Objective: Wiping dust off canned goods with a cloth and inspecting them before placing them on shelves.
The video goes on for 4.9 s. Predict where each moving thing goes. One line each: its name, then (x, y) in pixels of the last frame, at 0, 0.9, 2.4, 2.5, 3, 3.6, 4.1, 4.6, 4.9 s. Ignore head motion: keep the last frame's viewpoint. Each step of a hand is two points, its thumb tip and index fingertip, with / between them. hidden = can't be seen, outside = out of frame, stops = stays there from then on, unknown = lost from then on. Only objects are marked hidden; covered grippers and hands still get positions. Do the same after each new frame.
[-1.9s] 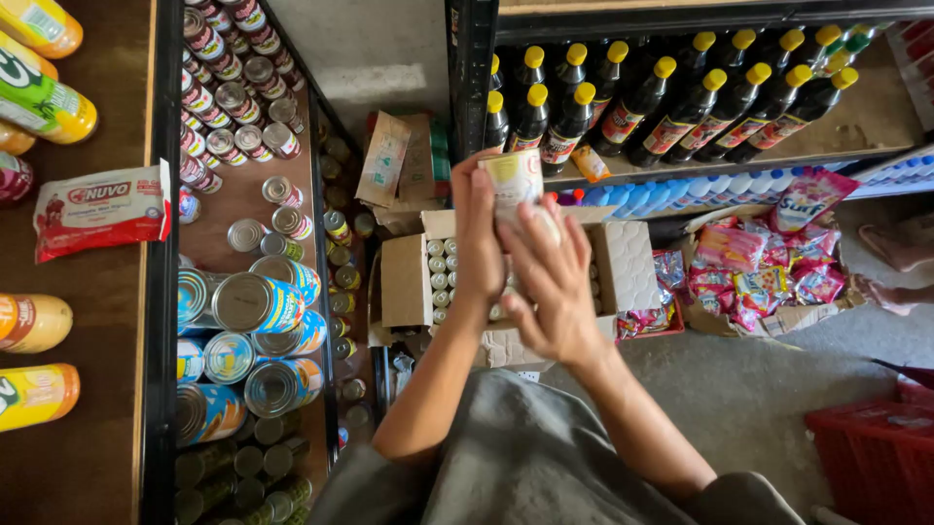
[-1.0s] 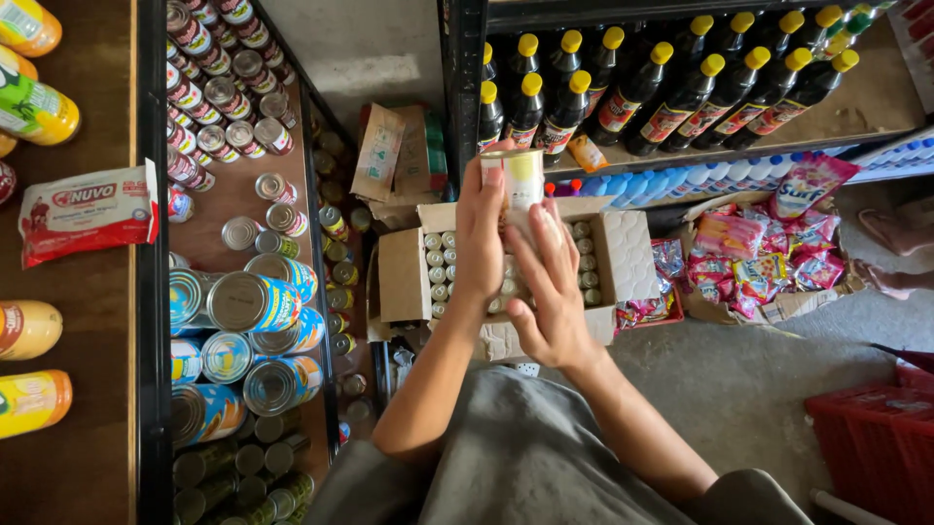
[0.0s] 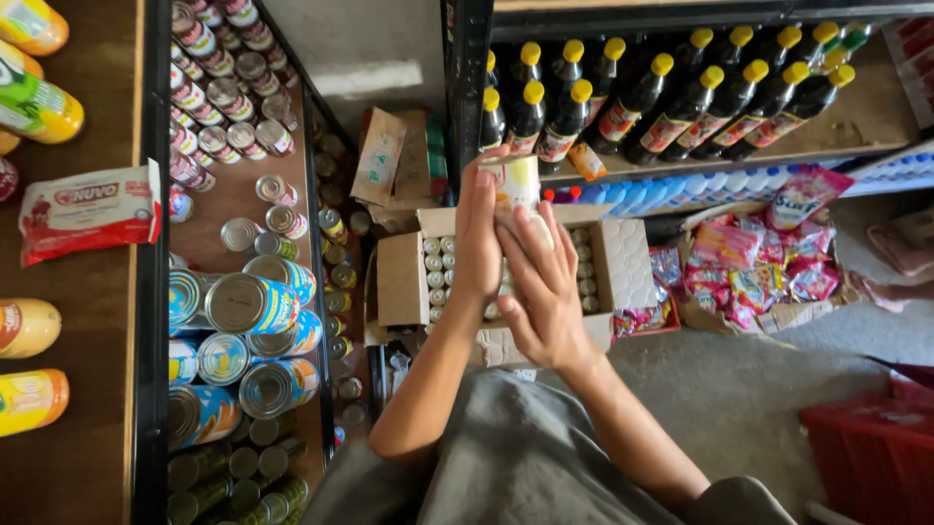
white-labeled tuna can with gold lid: (512, 194) (500, 187) (514, 200) (528, 217) (532, 218) (518, 208) (512, 198) (513, 197) (525, 206)
small white wiping cloth: (531, 230) (530, 227) (542, 205) (554, 166) (555, 168) (547, 201) (536, 221) (531, 232) (538, 223)
left hand: (485, 178)/(507, 152) (489, 170)/(496, 156) (489, 172)/(514, 169) (515, 184)/(541, 169) (526, 189)/(550, 178) (486, 181)/(534, 172) (503, 171)/(530, 160) (486, 170)/(523, 176) (516, 170)/(556, 174)
right hand: (500, 302)/(497, 230) (499, 308)/(494, 227) (508, 285)/(503, 208) (531, 249)/(530, 168) (537, 248)/(537, 169) (517, 282)/(516, 203) (510, 299)/(507, 222) (497, 311)/(497, 236) (525, 278)/(520, 199)

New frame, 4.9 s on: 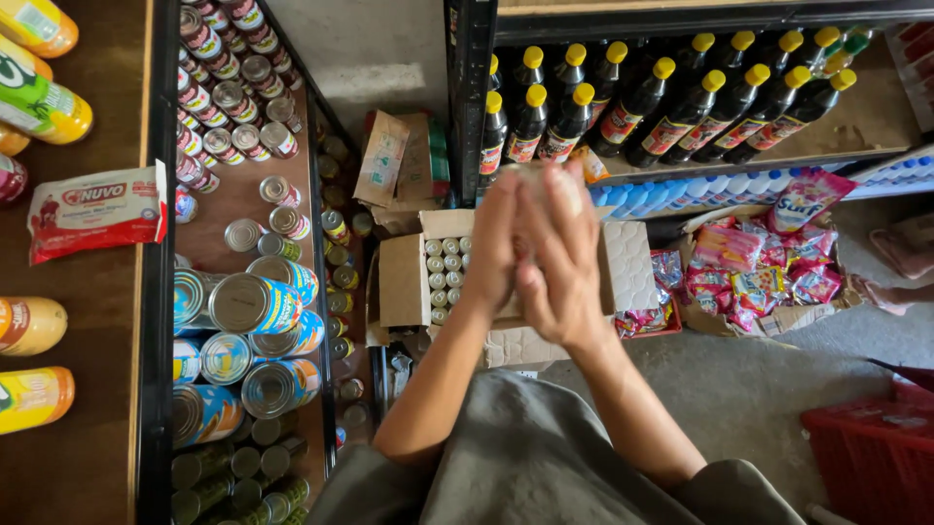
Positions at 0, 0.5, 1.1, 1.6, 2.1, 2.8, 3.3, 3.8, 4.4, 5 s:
white-labeled tuna can with gold lid: (527, 204) (522, 194) (510, 186) (508, 188) (524, 194) (523, 207) (513, 202) (511, 192) (520, 193) (526, 206)
small white wiping cloth: (540, 221) (551, 206) (537, 213) (535, 195) (553, 186) (560, 188) (542, 202) (539, 213) (546, 209) (550, 167)
left hand: (518, 168)/(558, 172) (521, 164)/(553, 162) (498, 161)/(534, 172) (499, 162)/(532, 149) (510, 173)/(519, 156) (507, 169)/(532, 164) (514, 171)/(543, 164) (506, 170)/(516, 168) (511, 173)/(528, 162) (518, 184)/(539, 168)
right hand: (527, 276)/(522, 197) (520, 287)/(514, 205) (501, 290)/(499, 213) (505, 276)/(501, 196) (527, 259)/(521, 190) (532, 256)/(532, 187) (511, 290)/(510, 204) (501, 298)/(501, 214) (505, 285)/(511, 208) (525, 247)/(530, 169)

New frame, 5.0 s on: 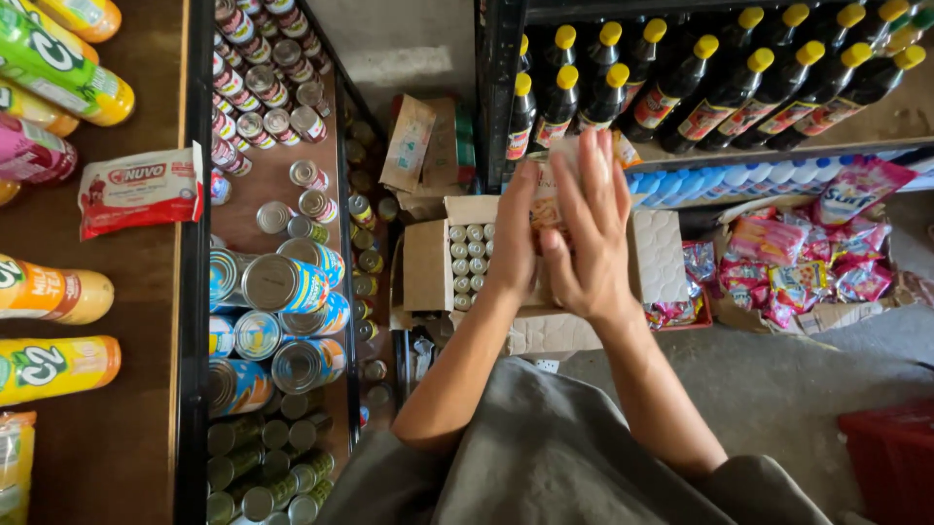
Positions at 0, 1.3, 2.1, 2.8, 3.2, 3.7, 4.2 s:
white-labeled tuna can with gold lid: (549, 197) (542, 181) (523, 176) (546, 197) (548, 203) (541, 202) (538, 200)
small white wiping cloth: (575, 156) (567, 176) (547, 210) (569, 142) (569, 145) (561, 153) (575, 160)
left hand: (541, 174)/(564, 158) (513, 147)/(559, 131) (505, 151)/(519, 143) (540, 166)/(559, 150) (556, 158)/(572, 147) (529, 151)/(559, 160) (516, 160)/(546, 151)
right hand: (547, 238)/(554, 159) (523, 261)/(528, 180) (510, 287)/(511, 210) (546, 230)/(554, 139) (545, 233)/(556, 144) (523, 244)/(536, 152) (524, 248)/(533, 165)

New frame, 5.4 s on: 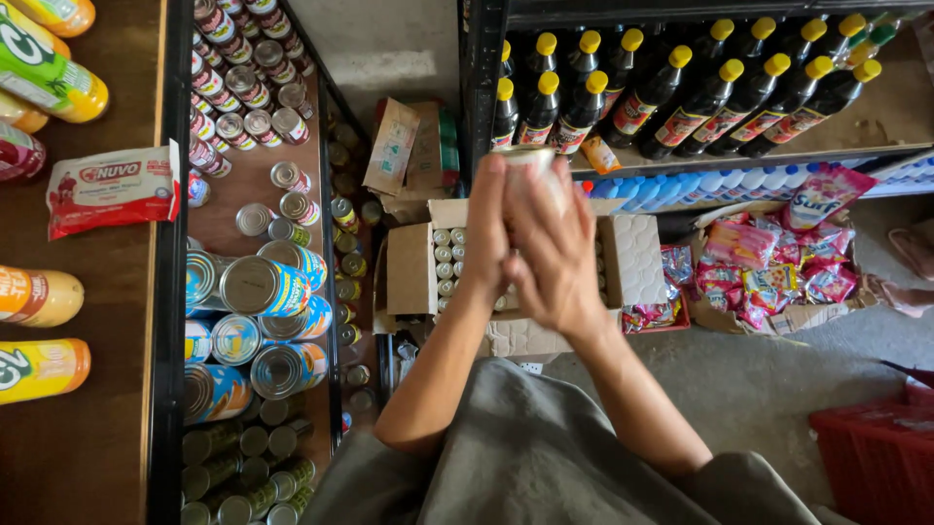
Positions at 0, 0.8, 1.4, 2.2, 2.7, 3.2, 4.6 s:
white-labeled tuna can with gold lid: (525, 185) (517, 176) (533, 193) (514, 183) (510, 192) (539, 208) (460, 201)
small white wiping cloth: (546, 191) (538, 212) (561, 190) (536, 219) (536, 214) (609, 173) (465, 210)
left hand: (515, 160)/(554, 151) (495, 156)/(500, 147) (508, 164)/(550, 160) (480, 152)/(509, 154) (482, 167)/(524, 161) (578, 230)/(548, 173) (490, 217)/(456, 171)
right hand: (505, 267)/(507, 192) (502, 295)/(505, 213) (524, 267)/(525, 193) (499, 292)/(501, 222) (523, 281)/(514, 219) (625, 185)/(637, 141) (478, 224)/(465, 213)

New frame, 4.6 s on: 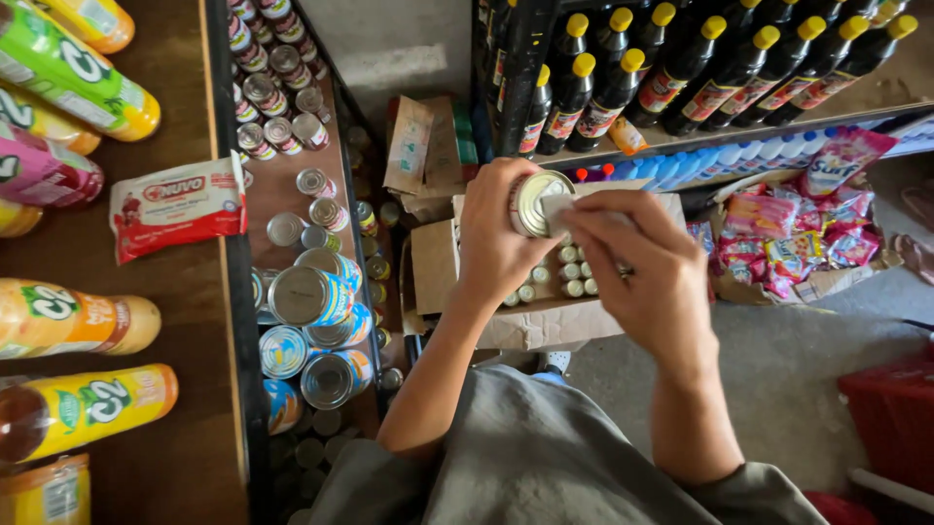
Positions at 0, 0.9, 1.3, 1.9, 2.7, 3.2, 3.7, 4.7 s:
white-labeled tuna can with gold lid: (539, 204) (618, 215) (653, 210) (672, 207) (656, 205) (660, 205) (655, 199) (652, 198)
small white wiping cloth: (563, 214) (626, 230) (667, 234) (692, 224) (684, 216) (687, 218) (710, 223) (669, 232)
left hand: (566, 218)/(538, 174) (627, 218)/(627, 191) (654, 204)/(657, 183) (680, 195)/(675, 184) (672, 198)/(661, 179) (678, 198)/(672, 180) (657, 185)/(658, 172) (655, 196)/(655, 175)
right hand: (576, 228)/(565, 218) (630, 231)/(637, 241) (674, 229)/(668, 238) (704, 207)/(698, 215) (690, 202)/(690, 208) (695, 204)/(692, 209) (703, 202)/(696, 206) (666, 225)/(665, 223)

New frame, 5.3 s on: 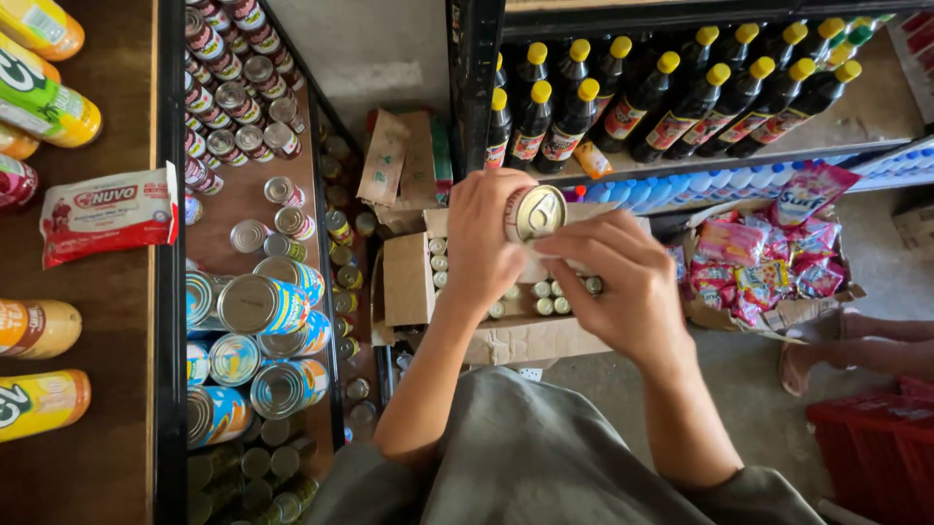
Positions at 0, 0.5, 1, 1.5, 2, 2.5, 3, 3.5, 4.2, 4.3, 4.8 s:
small white wiping cloth: (537, 262) (541, 268) (554, 239) (556, 238) (557, 244) (569, 245) (572, 242) (577, 233) (537, 250) (534, 236) (574, 238)
left hand: (533, 212)/(529, 187) (547, 219)/(533, 192) (557, 223)/(540, 200) (549, 222)/(534, 205) (548, 218)/(530, 202) (557, 226)/(539, 204) (551, 228)/(534, 201) (554, 226)/(534, 201) (557, 214)/(537, 190) (562, 213)/(543, 193) (554, 204)/(542, 191)
right hand: (547, 250)/(540, 251) (551, 255)/(544, 257) (558, 224)/(551, 224) (560, 227)/(557, 229) (560, 236)/(557, 234) (566, 247)/(551, 239) (572, 244)/(547, 234) (555, 228)/(549, 231) (545, 244)/(540, 245) (540, 230)/(538, 229) (536, 221)/(539, 219)

